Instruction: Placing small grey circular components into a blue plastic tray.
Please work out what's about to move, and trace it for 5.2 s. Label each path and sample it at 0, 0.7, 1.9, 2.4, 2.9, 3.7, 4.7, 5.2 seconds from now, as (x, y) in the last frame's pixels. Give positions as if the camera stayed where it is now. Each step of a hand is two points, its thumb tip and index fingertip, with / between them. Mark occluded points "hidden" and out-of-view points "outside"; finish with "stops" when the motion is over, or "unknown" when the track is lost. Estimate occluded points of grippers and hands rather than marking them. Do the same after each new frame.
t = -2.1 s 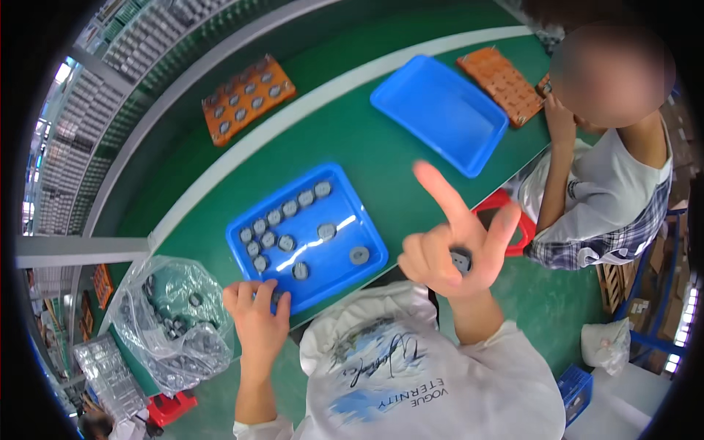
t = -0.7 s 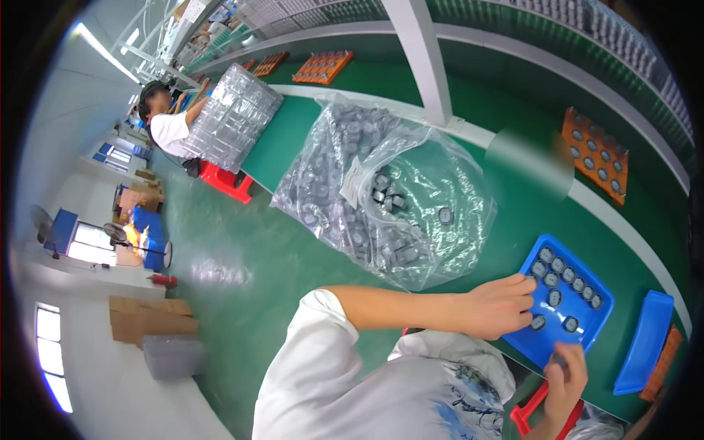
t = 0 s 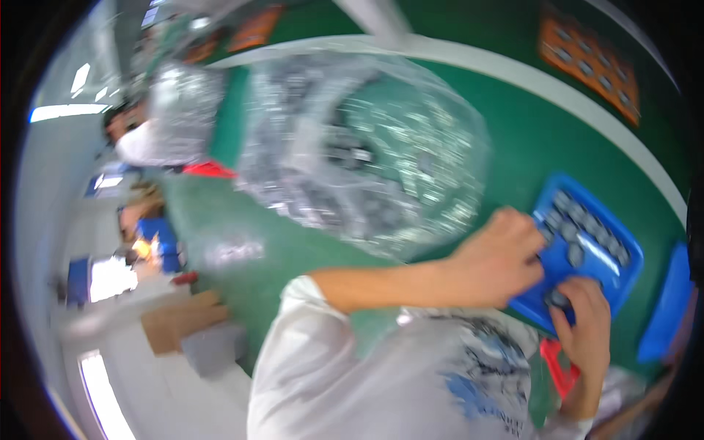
grey round component: (575, 255) (575, 255) (566, 263) (567, 272) (543, 275) (545, 261) stops
grey round component: (558, 299) (544, 262) hidden (556, 245) stops
grey round component: hidden (528, 249) hidden hidden hidden hidden hidden (519, 274)
left hand: (517, 282)/(524, 270) (500, 258)/(513, 254) (537, 247)/(559, 234) (539, 248)/(565, 230) (528, 244)/(562, 228) (522, 261)/(529, 256) (516, 261)/(526, 251) (498, 273)/(510, 264)
right hand: (559, 308)/(566, 286) (535, 284)/(545, 260) (555, 274)/(567, 258) (557, 285)/(565, 273) (538, 295)/(540, 286) (528, 292)/(549, 286) (522, 284)/(531, 294) (541, 280)/(553, 281)

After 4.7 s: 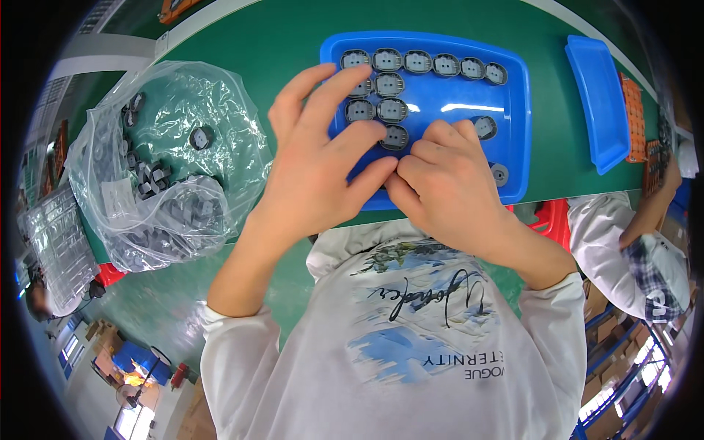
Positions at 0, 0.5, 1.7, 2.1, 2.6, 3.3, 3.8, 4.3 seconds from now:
grey round component: (483, 128) hidden hidden hidden hidden (496, 115) (467, 116) (469, 117)
grey round component: hidden hidden (413, 169) (389, 165) stops
left hand: (370, 159)/(367, 142) (359, 184)/(359, 167) (354, 181)/(349, 175) (357, 180)/(349, 170) (335, 179)/(325, 166) (240, 143)/(229, 119) (295, 140)/(284, 126) (294, 130)/(277, 123)
right hand: (395, 178)/(413, 183) (417, 161)/(430, 154) (428, 185)/(418, 161) (409, 183)/(407, 174) (471, 168)/(470, 144) (467, 130)/(465, 113) (479, 134)/(472, 119) (488, 136)/(486, 123)

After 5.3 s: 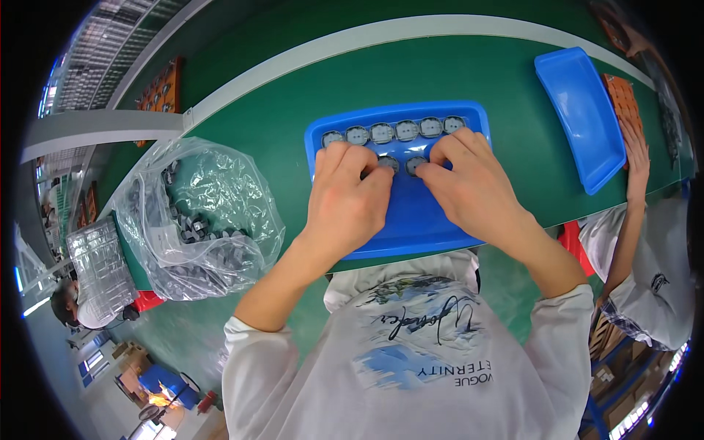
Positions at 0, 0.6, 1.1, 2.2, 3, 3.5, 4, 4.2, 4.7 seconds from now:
grey round component: (416, 166) (412, 146) (406, 149) stops
grey round component: (387, 166) (394, 147) (381, 153) stops
grey round component: hidden hidden hidden hidden hidden hidden (434, 196) (508, 196) (513, 173)
left hand: (383, 184)/(389, 174) (393, 175)/(394, 166) (268, 189)/(259, 180) (241, 153)/(219, 149) (227, 139)/(212, 143) (164, 161)/(182, 170) (457, 252)/(440, 225) (466, 258)/(453, 227) (418, 221)/(428, 204)
right hand: (433, 181)/(427, 174) (433, 164)/(426, 155) (480, 144)/(481, 134) (510, 104)/(508, 106) (509, 110)/(504, 107) (507, 114)/(503, 111) (451, 194)/(417, 161) (517, 190)/(495, 174) (515, 183)/(529, 158)

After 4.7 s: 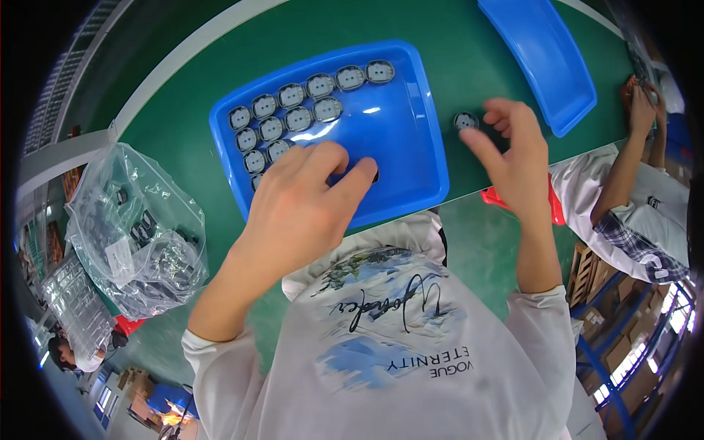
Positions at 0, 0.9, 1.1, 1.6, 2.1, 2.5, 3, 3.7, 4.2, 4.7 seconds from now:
grey round component: (371, 173) (372, 115) (367, 112) (361, 100) stops
grey round component: (466, 121) (403, 106) (390, 102) (385, 93) stops
grey round component: hidden hidden hidden hidden hidden hidden hidden hidden (490, 120) (469, 122)
left hand: (357, 190)/(363, 169) (369, 145)/(373, 128) (355, 140)/(356, 128) (352, 119)/(350, 116) (351, 118)/(351, 111) (350, 116)/(348, 111) (340, 120)/(334, 106) (285, 214)/(282, 165) (417, 165)/(389, 156) (357, 197)/(368, 167)
right hand: (470, 132)/(484, 103) (420, 121)/(416, 111) (407, 116)/(399, 107) (399, 108)/(392, 101) (404, 97)/(399, 71) (403, 105)/(396, 79) (399, 106)/(390, 70) (362, 232)/(346, 184) (486, 127)/(493, 106) (471, 151)/(474, 130)

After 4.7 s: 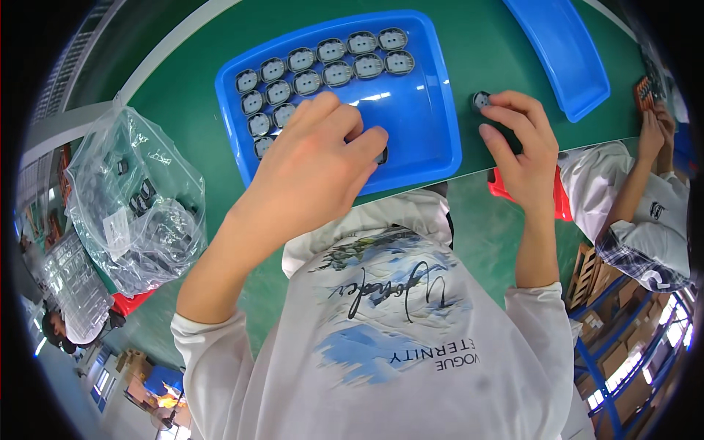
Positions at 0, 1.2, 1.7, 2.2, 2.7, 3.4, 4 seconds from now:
grey round component: (264, 147) (264, 147) (264, 147) (264, 147) (264, 147) (264, 147) (275, 173)
grey round component: (380, 154) (342, 123) (325, 112) (322, 109) (320, 106) (314, 107) (314, 107)
grey round component: (482, 101) (395, 108) (361, 108) (347, 103) (346, 99) stops
left hand: (365, 170)/(378, 138) (341, 151)/(344, 134) (329, 133)/(332, 119) unknown
right hand: (483, 131)/(487, 110) (417, 126)/(406, 112) (386, 125)/(376, 116) (373, 120)/(370, 116) (372, 114)/(362, 104) (356, 145)/(347, 130) (335, 158)/(314, 140)

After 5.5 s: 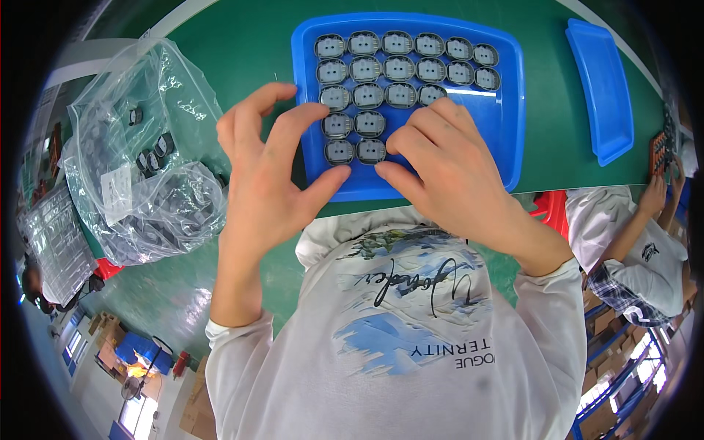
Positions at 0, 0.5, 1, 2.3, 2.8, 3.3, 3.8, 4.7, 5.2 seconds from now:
grey round component: hidden hidden hidden (536, 183) (533, 165) (462, 149) (459, 132) (469, 138) (463, 136)
grey round component: hidden hidden hidden hidden (512, 202) (538, 140) (532, 142) (531, 138) (531, 126)
left hand: (326, 167)/(319, 114) (167, 132)/(140, 114) (187, 170)/(169, 140) (523, 189)/(548, 157) (519, 174)/(539, 150) (429, 175)/(443, 166) (444, 152)/(461, 143) (451, 154)/(460, 144) (443, 154)/(460, 145)
right hand: (388, 171)/(399, 152) (512, 151)/(518, 148) (548, 155)/(547, 157) (535, 197)/(494, 154) (529, 198)/(517, 169) (548, 141)/(552, 127) (530, 148)/(544, 135) (532, 154)/(539, 145) (533, 142)/(539, 135)

